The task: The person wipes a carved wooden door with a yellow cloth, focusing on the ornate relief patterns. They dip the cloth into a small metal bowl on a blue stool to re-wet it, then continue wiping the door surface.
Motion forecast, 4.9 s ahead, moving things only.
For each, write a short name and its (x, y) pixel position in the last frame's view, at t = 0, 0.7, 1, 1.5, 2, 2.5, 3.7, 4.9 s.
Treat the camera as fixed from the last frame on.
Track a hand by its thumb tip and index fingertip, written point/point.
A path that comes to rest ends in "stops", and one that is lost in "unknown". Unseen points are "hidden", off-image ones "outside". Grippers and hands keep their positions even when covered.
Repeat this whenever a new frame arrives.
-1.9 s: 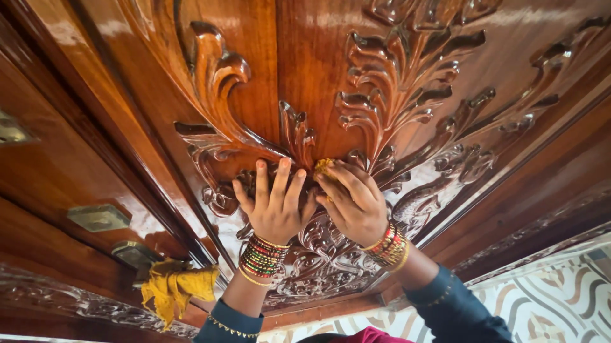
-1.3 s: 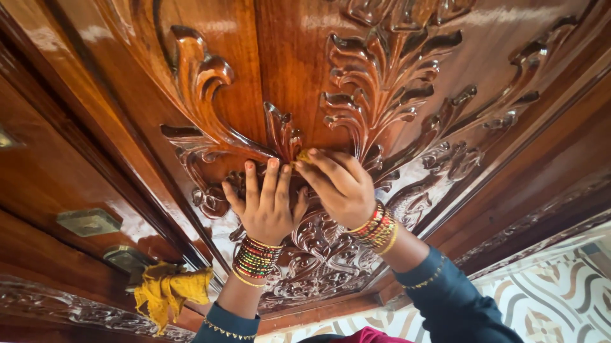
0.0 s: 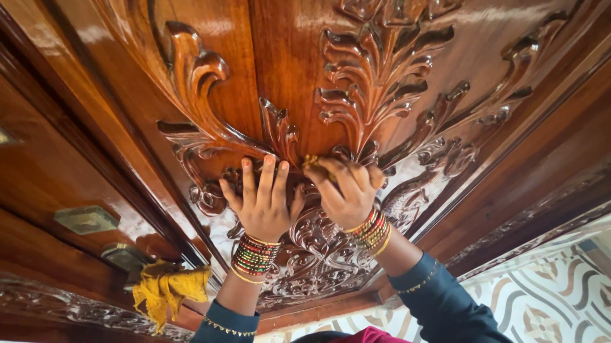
small wadded yellow cloth: (313, 164) (318, 158) (339, 143) (341, 150) (310, 149) (281, 67) (345, 129) (333, 83)
right hand: (314, 169)/(313, 169) (328, 163)/(327, 158) (345, 149)/(348, 134) (350, 144)/(352, 138) (315, 177)/(304, 162) (293, 89)/(289, 76) (345, 135)/(347, 130) (344, 90)/(340, 85)

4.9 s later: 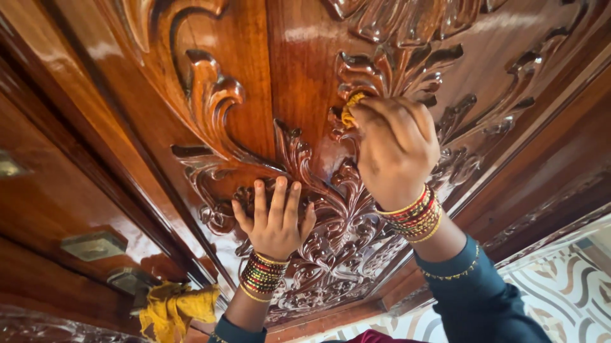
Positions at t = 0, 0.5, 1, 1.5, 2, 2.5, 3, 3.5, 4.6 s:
small wadded yellow cloth: (352, 109) (331, 90) (324, 137) (415, 153) (400, 151) (396, 133) (353, 75) (383, 154) (401, 141)
left hand: (309, 203)/(294, 181) (309, 205)/(293, 185) (320, 217)/(307, 192) (362, 206)/(356, 169) (364, 181)/(351, 148) (361, 182)/(348, 153) (351, 182)/(346, 154) (353, 185)/(348, 156) (351, 188)/(345, 160)
right hand: (363, 115)/(360, 111) (333, 106)/(330, 90) (335, 163)/(325, 142) (416, 160)/(423, 156) (403, 159)/(403, 151) (393, 147)/(394, 135) (355, 97)/(349, 83) (385, 160)/(382, 153) (407, 148)/(400, 141)

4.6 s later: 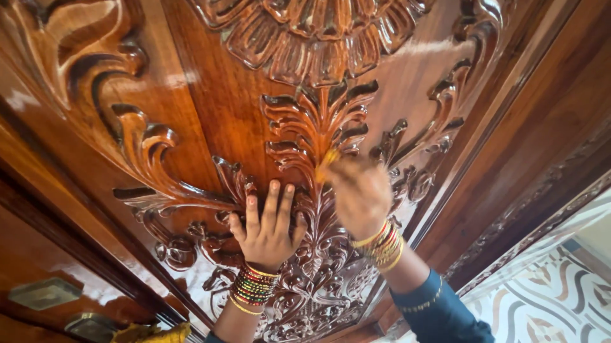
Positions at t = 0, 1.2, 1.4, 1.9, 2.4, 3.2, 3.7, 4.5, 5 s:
small wadded yellow cloth: (327, 165) (352, 132) (341, 169) (336, 136) (293, 143) (275, 164) (283, 127) (316, 223) (317, 253)
left hand: (299, 213)/(288, 186) (302, 215)/(290, 189) (298, 213)/(287, 189) (299, 214)/(287, 188) (296, 213)/(285, 188) (302, 214)/(289, 193) (300, 211)/(291, 187) (301, 217)/(292, 191) (324, 270)/(312, 248)
right hand: (336, 171)/(324, 165) (355, 145)/(350, 138) (355, 151)/(352, 151) (334, 145)/(337, 141) (301, 155)/(296, 145) (283, 191)/(274, 176) (295, 139)/(284, 131) (325, 235)/(316, 228) (334, 269)/(321, 260)

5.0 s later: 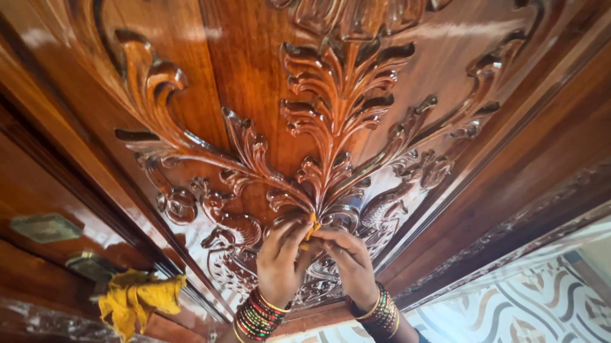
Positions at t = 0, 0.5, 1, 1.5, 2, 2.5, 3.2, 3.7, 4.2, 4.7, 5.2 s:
small wadded yellow cloth: (312, 227) (300, 172) (309, 175) (313, 187) (321, 188) (321, 205) (302, 184) (312, 229) (287, 215) (303, 217) (342, 219)
left hand: (317, 245)/(307, 221) (297, 177)/(295, 167) (315, 189)/(304, 174) (307, 208)/(314, 192) (320, 184)/(313, 184) (330, 216)/(326, 204) (299, 195)/(299, 182) (314, 241)/(317, 227) (287, 224)/(286, 214) (303, 227)/(306, 218) (327, 232)/(334, 214)
right hand: (328, 245)/(315, 234) (376, 202)/(397, 183) (366, 201)/(384, 180) (365, 204)/(383, 183) (365, 206)/(384, 186) (366, 206)/(391, 185) (367, 207)/(390, 186) (364, 211)/(387, 192) (364, 211)/(385, 191) (365, 209)/(382, 189) (332, 235)/(345, 220)

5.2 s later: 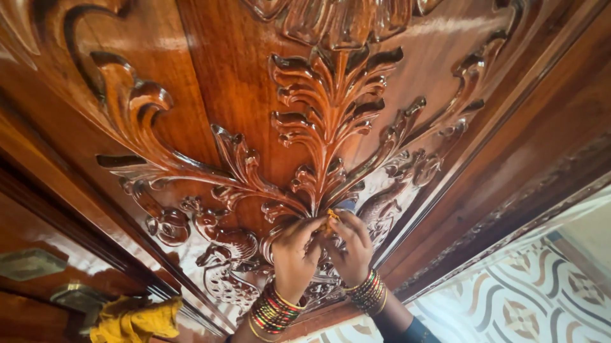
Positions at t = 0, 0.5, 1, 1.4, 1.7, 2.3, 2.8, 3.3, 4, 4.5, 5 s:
small wadded yellow cloth: (330, 219) (337, 194) (328, 211) (343, 188) (332, 197) (332, 206) (357, 150) (362, 163) (352, 181) (342, 186) (357, 149)
left hand: (317, 234)/(322, 216) (299, 197)/(288, 173) stops
right hand: (322, 236)/(333, 219) (336, 196)/(344, 187) (326, 228)/(325, 223) (336, 197)/(346, 190) (327, 218)/(329, 206) (331, 210)/(332, 198) (354, 165)/(365, 156) (353, 172)/(363, 161) (342, 190)/(355, 181) (339, 188)/(351, 184) (361, 147)/(366, 143)

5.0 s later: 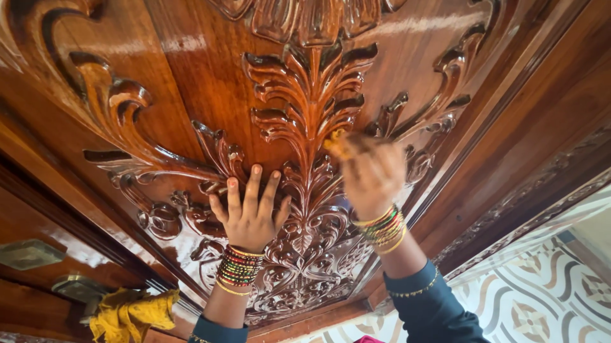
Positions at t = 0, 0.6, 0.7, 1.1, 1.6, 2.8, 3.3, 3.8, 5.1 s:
small wadded yellow cloth: (337, 145) (352, 143) (335, 157) (357, 135) (358, 156) (315, 204) (315, 202) (355, 146) (385, 105)
right hand: (342, 142)/(346, 138) (352, 147)/(354, 142) (346, 160)/(346, 156) (366, 146)/(363, 135) (353, 157)/(360, 152) (314, 212)/(319, 195) (313, 209)/(313, 198) (364, 148)/(363, 135) (379, 110)/(385, 105)

